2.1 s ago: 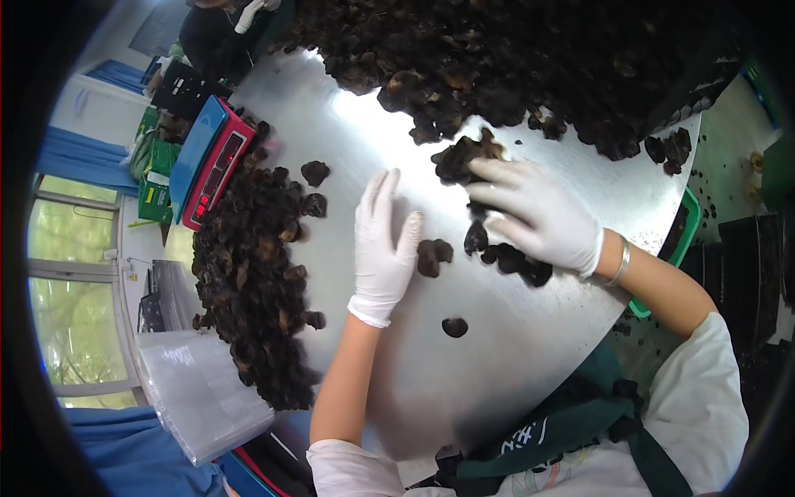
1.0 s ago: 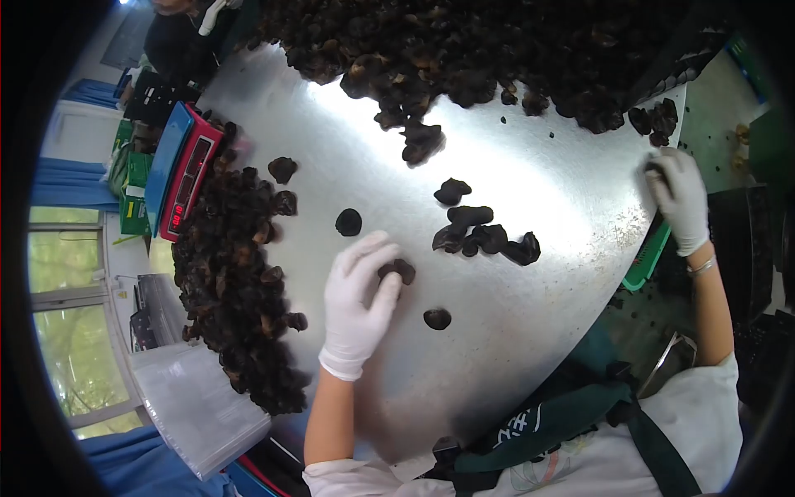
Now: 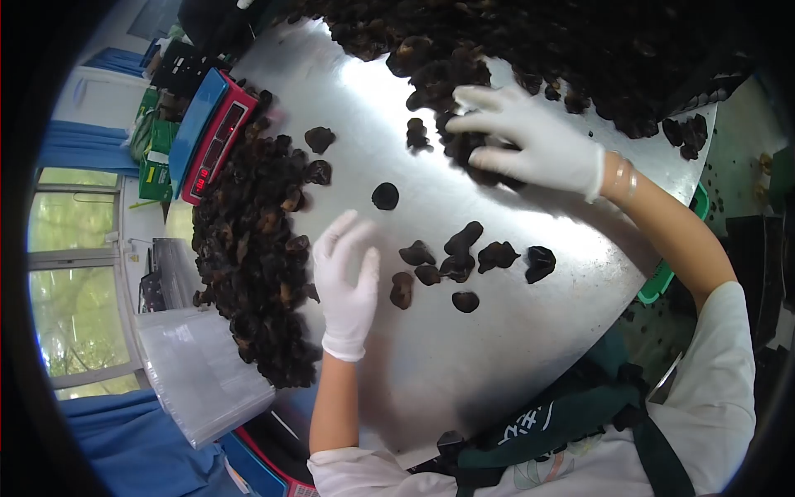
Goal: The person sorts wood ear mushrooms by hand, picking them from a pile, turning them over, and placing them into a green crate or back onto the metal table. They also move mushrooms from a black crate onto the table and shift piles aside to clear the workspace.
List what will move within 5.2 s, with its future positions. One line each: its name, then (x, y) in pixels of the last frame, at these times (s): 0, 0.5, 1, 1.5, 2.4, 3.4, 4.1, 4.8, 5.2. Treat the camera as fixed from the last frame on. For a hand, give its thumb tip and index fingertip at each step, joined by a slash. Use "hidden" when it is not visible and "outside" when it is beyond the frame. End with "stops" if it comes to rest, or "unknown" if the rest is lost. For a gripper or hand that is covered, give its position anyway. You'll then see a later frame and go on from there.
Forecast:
small round black mushroom: (465, 301) (465, 301) (465, 301) (465, 301) (432, 341) hidden hidden hidden hidden
round black mushroom: (385, 195) (398, 198) (426, 224) (426, 224) (426, 224) hidden hidden hidden hidden
broad dark brown mushroom: (497, 171) (526, 284) (526, 284) (526, 284) (409, 316) (392, 309) hidden hidden hidden
round mushroom with tan patch: hidden hidden hidden hidden hidden hidden (455, 200) (455, 200) (479, 254)
left hand: (374, 256)/(371, 227) (418, 242)/(420, 224) (459, 283)/(462, 279) (408, 144)/(397, 127) (407, 247)/(406, 239) (296, 239)/(284, 215) (454, 289)/(451, 248) (465, 172)/(454, 122) (486, 243)/(487, 237)
right hand: (475, 161)/(460, 129) (542, 148)/(527, 116) (527, 135)/(515, 111) (522, 114)/(521, 109) (633, 161)/(629, 151) (689, 173)/(690, 162) (450, 109)/(439, 103) (601, 179)/(595, 168) (547, 142)/(549, 134)

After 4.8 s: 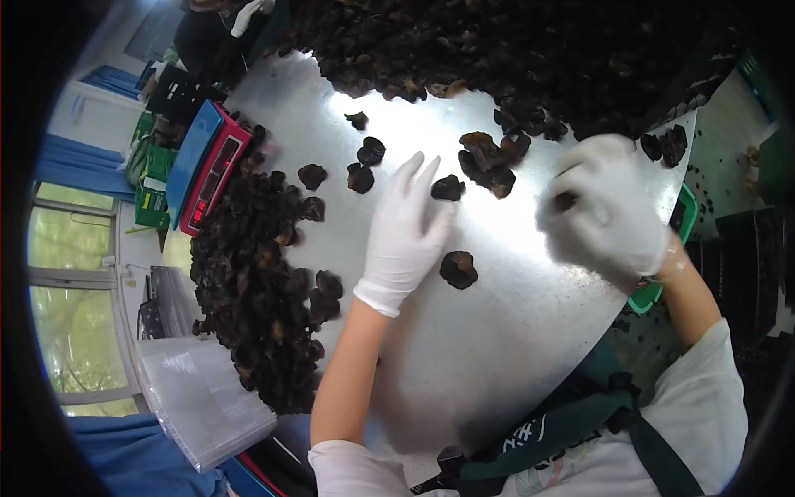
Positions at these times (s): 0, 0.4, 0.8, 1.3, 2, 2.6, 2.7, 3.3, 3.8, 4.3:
round mushroom with tan patch: (458, 268) (467, 282) (465, 286) (465, 286) hidden hidden hidden hidden hidden hidden
pointed brown mushroom: (499, 180) (506, 184) (510, 230) (510, 230) hidden hidden hidden hidden hidden hidden
lobed brown mushroom: hidden hidden hidden hidden hidden (527, 243) (506, 310) stops
oblong black mushroom: hidden hidden hidden hidden hidden (460, 201) (461, 215) (444, 260) (443, 264) (376, 287)
left hand: (448, 208)/(436, 161) (471, 272)/(472, 266) (434, 204)/(433, 178) (411, 303)/(409, 271) (448, 178)/(453, 145) (437, 214)/(420, 166) (467, 261)/(468, 204) (436, 291)/(406, 237) (447, 263)/(418, 207) (403, 318)/(389, 275)
right hand: (577, 206)/(570, 196) (525, 173)/(528, 165) (491, 168)/(474, 161) (694, 189)/(690, 169) (554, 92)/(556, 54) (518, 217)/(513, 189) (530, 282)/(517, 250) (518, 137)/(500, 108) (500, 205)/(468, 193) (597, 245)/(588, 214)

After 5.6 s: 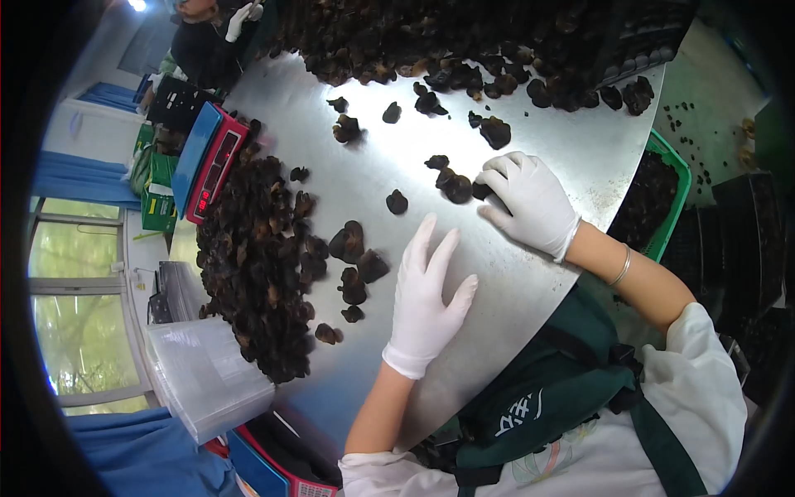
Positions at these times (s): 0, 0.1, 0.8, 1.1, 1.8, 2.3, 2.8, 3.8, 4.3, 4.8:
cupped dark mushroom: (496, 132) (496, 132) (510, 122) (429, 227) hidden hidden hidden hidden hidden hidden
folded black mushroom: (482, 189) (513, 179) hidden hidden hidden hidden hidden hidden hidden hidden
left hand: (465, 280)/(453, 232) (458, 263)/(452, 218) (501, 295)/(504, 260) (527, 306)/(534, 275) (320, 211)/(304, 186) (395, 180)/(382, 140) (326, 180)/(308, 156) (562, 179)/(565, 151) (343, 68)/(332, 61) (395, 68)/(394, 58)
right hand: (489, 203)/(489, 181) (517, 186)/(522, 177) (513, 135)/(508, 122) (453, 226)/(429, 186) (356, 203)/(341, 194) (453, 89)/(444, 77) (477, 119)/(474, 105) (597, 181)/(594, 179) (578, 134)/(566, 125) (462, 89)/(442, 60)

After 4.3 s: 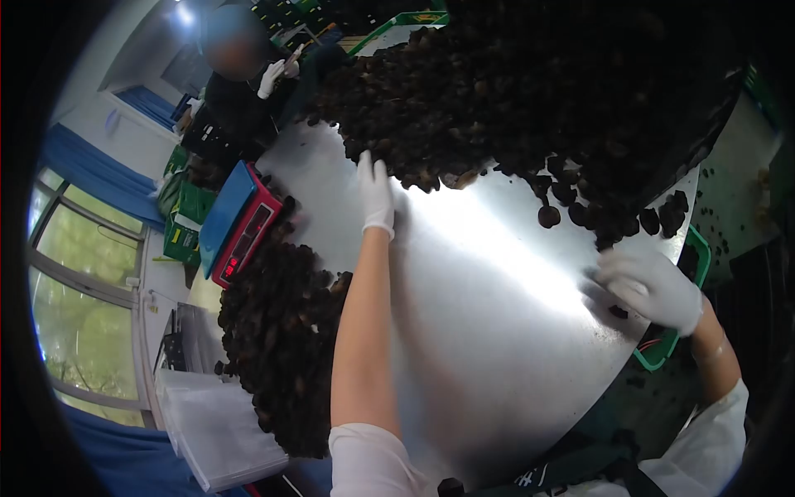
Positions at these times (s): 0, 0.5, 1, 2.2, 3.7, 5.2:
left hand: (384, 164)/(373, 152) (441, 185)/(440, 169) (452, 371)/(450, 330) (360, 352)/(372, 316) (528, 455)/(537, 429) (510, 464)/(513, 439)
right hand: (614, 288)/(605, 277) (507, 217)/(490, 181) (532, 372)/(514, 355) (481, 308)/(475, 289) (389, 389)/(381, 382) (432, 367)/(428, 350)

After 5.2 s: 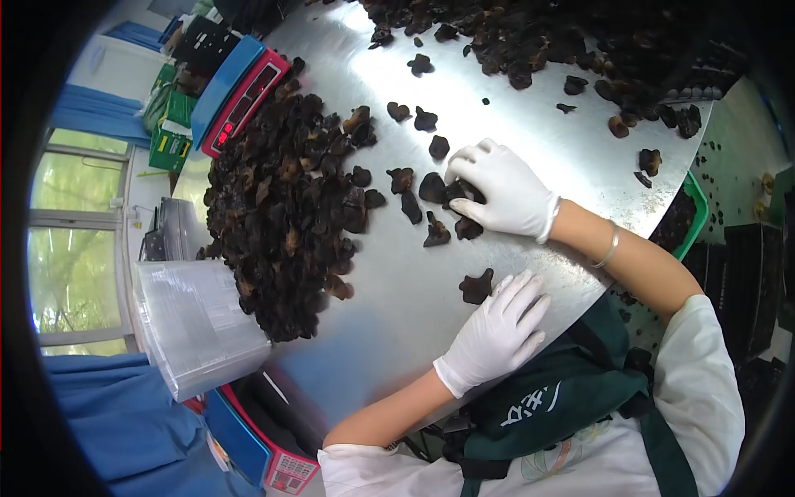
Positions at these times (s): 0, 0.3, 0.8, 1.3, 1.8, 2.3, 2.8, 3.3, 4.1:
large ruffled black mushroom: hidden hidden hidden hidden hidden (505, 149) (507, 223) (479, 258) (487, 255)
left hand: (538, 336)/(546, 299) (546, 314)/(555, 275) (362, 162)/(361, 142) (465, 98)/(457, 67) (428, 84)/(412, 66) (435, 76)/(425, 66) (516, 253)/(530, 200) (473, 313)/(472, 276) (472, 275)/(480, 245)
right hand: (458, 199)/(455, 178) (508, 206)/(508, 192) (703, 146)/(705, 142) (493, 158)/(478, 115) (534, 12)/(549, 21) (538, 59)/(535, 32) (597, 173)/(591, 145) (570, 235)/(555, 216) (711, 202)/(719, 185)

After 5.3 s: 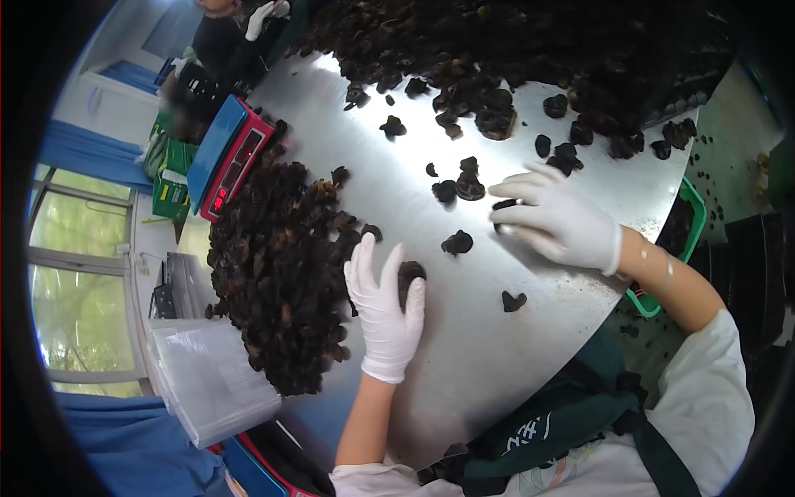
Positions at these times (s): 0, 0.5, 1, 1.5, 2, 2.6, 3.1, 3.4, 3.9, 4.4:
left hand: (415, 282)/(397, 247) (397, 276)/(381, 238) (517, 338)/(533, 310) (533, 357)/(544, 333) (343, 279)/(339, 254) (389, 266)/(383, 234) (435, 233)/(417, 192) (438, 234)/(424, 196) stops
right hand: (521, 223)/(503, 211) (468, 215)/(455, 194) (422, 175)/(425, 164) (696, 197)/(698, 191) (595, 183)/(578, 158) (476, 106)/(456, 93) (463, 111)/(461, 89) (563, 142)/(562, 118) (721, 188)/(722, 171) (603, 228)/(593, 195)

